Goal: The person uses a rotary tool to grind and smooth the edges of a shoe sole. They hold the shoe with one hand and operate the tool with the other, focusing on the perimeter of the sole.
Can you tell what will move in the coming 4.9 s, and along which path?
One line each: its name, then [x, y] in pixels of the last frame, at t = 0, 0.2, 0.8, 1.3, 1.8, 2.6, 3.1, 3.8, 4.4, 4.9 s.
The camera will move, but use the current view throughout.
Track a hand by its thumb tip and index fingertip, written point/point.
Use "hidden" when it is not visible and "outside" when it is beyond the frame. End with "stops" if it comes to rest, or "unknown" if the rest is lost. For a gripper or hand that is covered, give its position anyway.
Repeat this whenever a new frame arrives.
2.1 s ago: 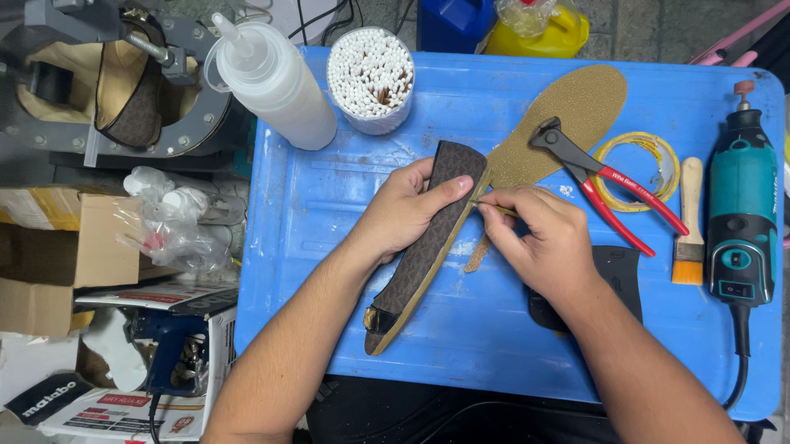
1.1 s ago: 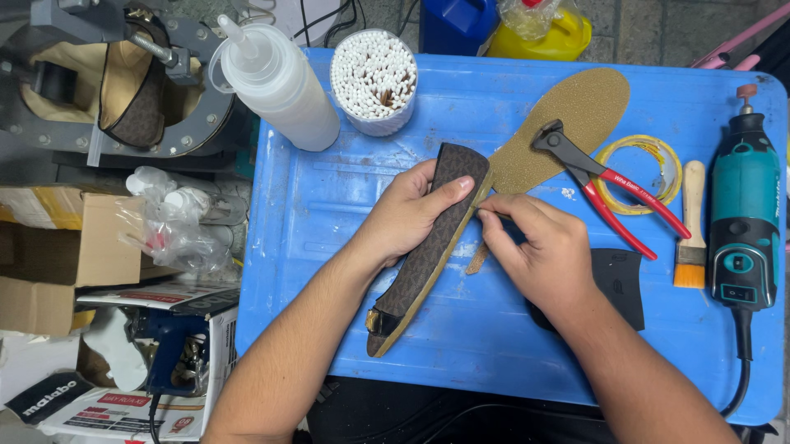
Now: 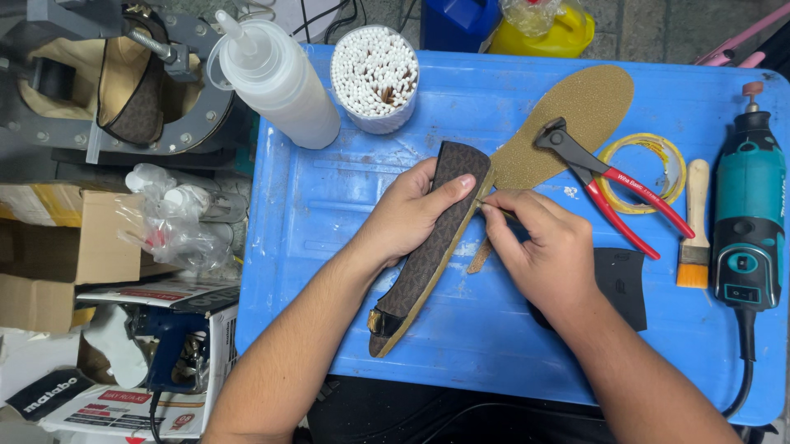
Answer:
small yellow-handled blade: [499, 210] [494, 220] [500, 209] [498, 227] [495, 220] [496, 217] [498, 218] [500, 238] [499, 236] [490, 256]
right hand: [485, 209]/[491, 198] [480, 223]/[484, 213] [485, 209]/[491, 198] [478, 220]/[484, 211] [480, 219]/[486, 211] [481, 218]/[487, 209] [482, 216]/[492, 208] [479, 231]/[484, 223] [478, 229]/[483, 219] [467, 249]/[471, 238]

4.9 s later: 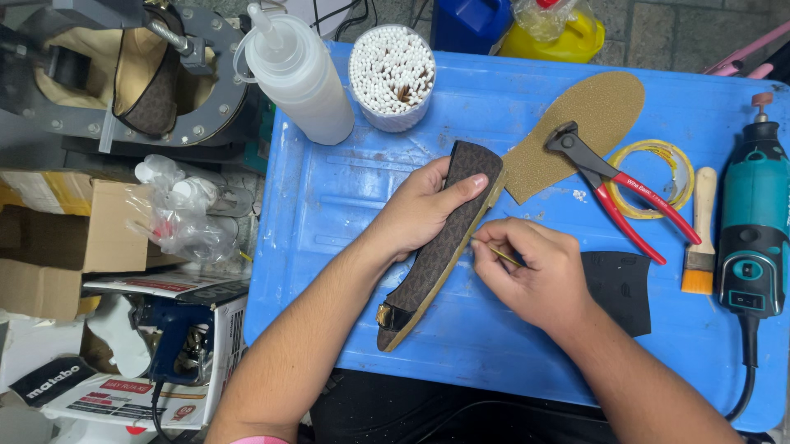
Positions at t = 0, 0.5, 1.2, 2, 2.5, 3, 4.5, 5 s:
brown patterned flat shoe with tan sole: [441, 247] [441, 245] [441, 243] [452, 235] stops
small yellow-handled blade: [501, 254] [493, 261] [488, 276] [495, 262] [493, 263] [494, 259] [494, 273] [502, 244]
left hand: [481, 178]/[489, 176] [482, 177]/[488, 177] [482, 174]/[488, 173] [469, 155]/[477, 150] stops
right hand: [478, 247]/[483, 236] [471, 260]/[474, 248] [466, 273]/[470, 265] [476, 263]/[478, 250] [475, 267]/[478, 256] [477, 261]/[480, 251] [474, 271]/[476, 263] [486, 248]/[487, 235]

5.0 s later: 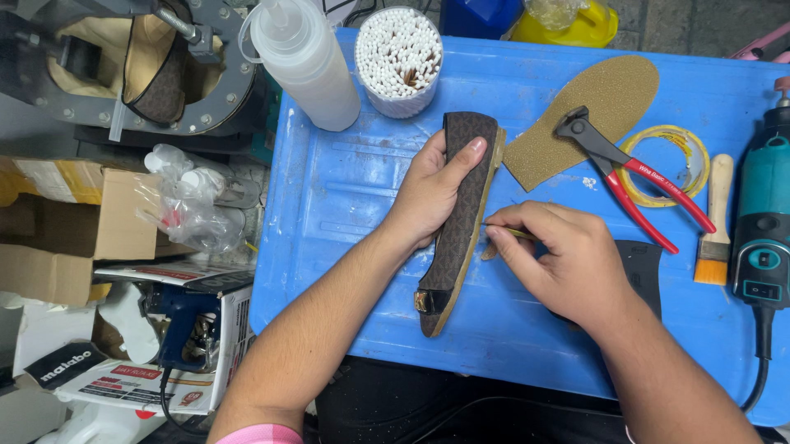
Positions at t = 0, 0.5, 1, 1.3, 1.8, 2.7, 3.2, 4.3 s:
brown patterned flat shoe with tan sole: [460, 224] [463, 225] [469, 227] [474, 223] [516, 168] [508, 150] [521, 159] [499, 170]
small yellow-handled blade: [511, 231] [507, 239] [509, 271] [515, 243] [594, 216] [604, 228] [639, 227] hidden
left hand: [478, 142]/[486, 140] [481, 142]/[489, 141] [499, 197]/[491, 194] [462, 317]/[456, 301] [517, 235]/[539, 201] [546, 267]/[565, 228] [532, 274]/[559, 227] [533, 246]/[543, 214]
right hand: [494, 234]/[495, 221] [492, 249]/[493, 241] [497, 289]/[496, 277] [508, 254]/[512, 248] [562, 248]/[587, 196] [571, 254]/[594, 214] [573, 260]/[598, 221] [582, 257]/[593, 249]

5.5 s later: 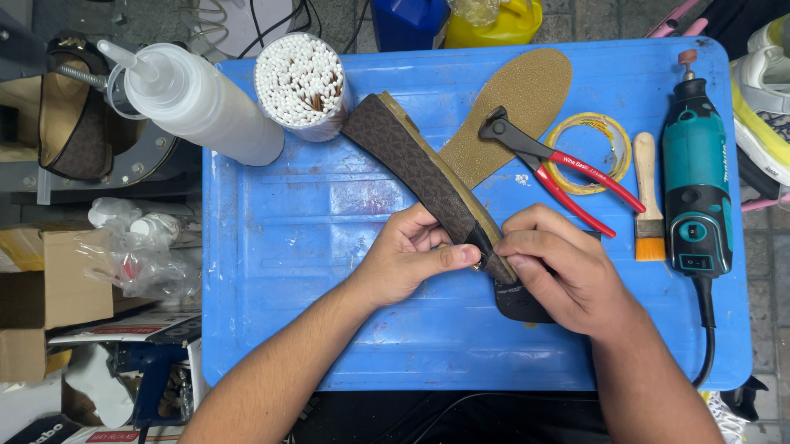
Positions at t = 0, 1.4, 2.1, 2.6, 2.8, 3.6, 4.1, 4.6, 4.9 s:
brown patterned flat shoe with tan sole: [428, 183] [436, 173] stops
small yellow-handled blade: hidden [516, 254] [511, 275] [515, 276] [514, 274] [521, 273] [513, 270] [517, 271] [546, 282]
left hand: [469, 256]/[476, 223] [486, 255]/[488, 221] stops
right hand: [513, 257]/[503, 247] [519, 271]/[525, 255] [508, 282]/[515, 267] [514, 283]/[517, 270] [514, 279]/[516, 266] [516, 281]/[529, 261] [505, 275]/[520, 276] [510, 277]/[522, 275] [524, 265]/[537, 264]

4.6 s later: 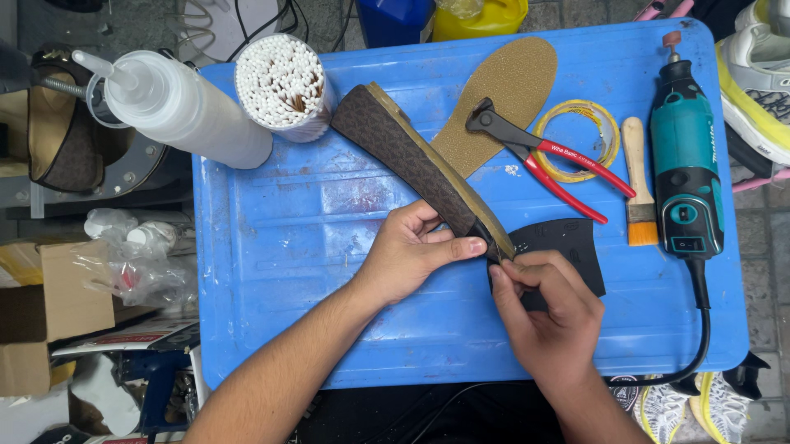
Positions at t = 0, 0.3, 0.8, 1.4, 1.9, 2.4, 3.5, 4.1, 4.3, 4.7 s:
brown patterned flat shoe with tan sole: [425, 169] [423, 169] [422, 168] [421, 167] [421, 167] [419, 168] [400, 163] [321, 288] [325, 323] [357, 260]
small yellow-handled blade: [502, 263] [531, 273] [518, 264] [516, 265] [516, 268] [516, 259] [515, 236] [452, 223] [456, 223] [463, 222]
left hand: [474, 245]/[473, 220] [474, 243]/[472, 218] [472, 244]/[471, 216] [471, 243]/[470, 217] [471, 242]/[471, 216] [473, 243]/[472, 220] [386, 279]/[419, 239] [232, 334]/[313, 293] [232, 308]/[305, 282] [239, 279]/[334, 223]
right hand: [496, 269]/[507, 267] [509, 257]/[521, 255] [506, 262]/[515, 260] [498, 260]/[511, 256] [497, 258]/[507, 253] [497, 259]/[497, 233] [501, 239]/[510, 224] [453, 248]/[452, 203] [402, 314]/[392, 233] [411, 334]/[420, 278]

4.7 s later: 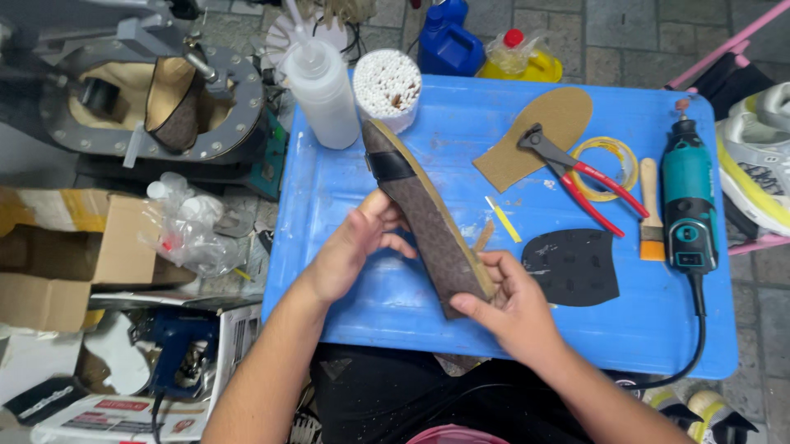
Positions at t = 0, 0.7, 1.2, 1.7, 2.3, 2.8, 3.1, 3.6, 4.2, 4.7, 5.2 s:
teal Makita rotary tool: [688, 191] [676, 189] [717, 193] [719, 198] [721, 200] [699, 198] [697, 200] [725, 197] [645, 261] [618, 273] [614, 261]
black rubber half-sole piece: [570, 266] [570, 266] [570, 266] [570, 266] [598, 261] [610, 70] [591, 106] [646, 92] [615, 102] [635, 119] [461, 272]
small tan sole scrap: [484, 236] [484, 236] [500, 233] [625, 178] [646, 186] stops
left hand: [361, 202]/[422, 186] [405, 223]/[412, 185] [491, 274]/[498, 248] [621, 194]/[608, 180] [589, 258]/[570, 242] [587, 54]/[583, 23] [577, 98]/[579, 49] [691, 261]/[671, 192] [593, 120]/[574, 87] [594, 110]/[587, 102] [442, 250]/[435, 227]
right hand: [456, 299]/[465, 259] [656, 212]/[729, 179] [734, 197]/[689, 182] [766, 191]/[686, 167] [769, 189]/[700, 163] [745, 187]/[674, 171] [739, 201]/[671, 166] [750, 213]/[683, 174] [632, 273]/[616, 216] [598, 299]/[616, 247] [585, 277]/[619, 235]

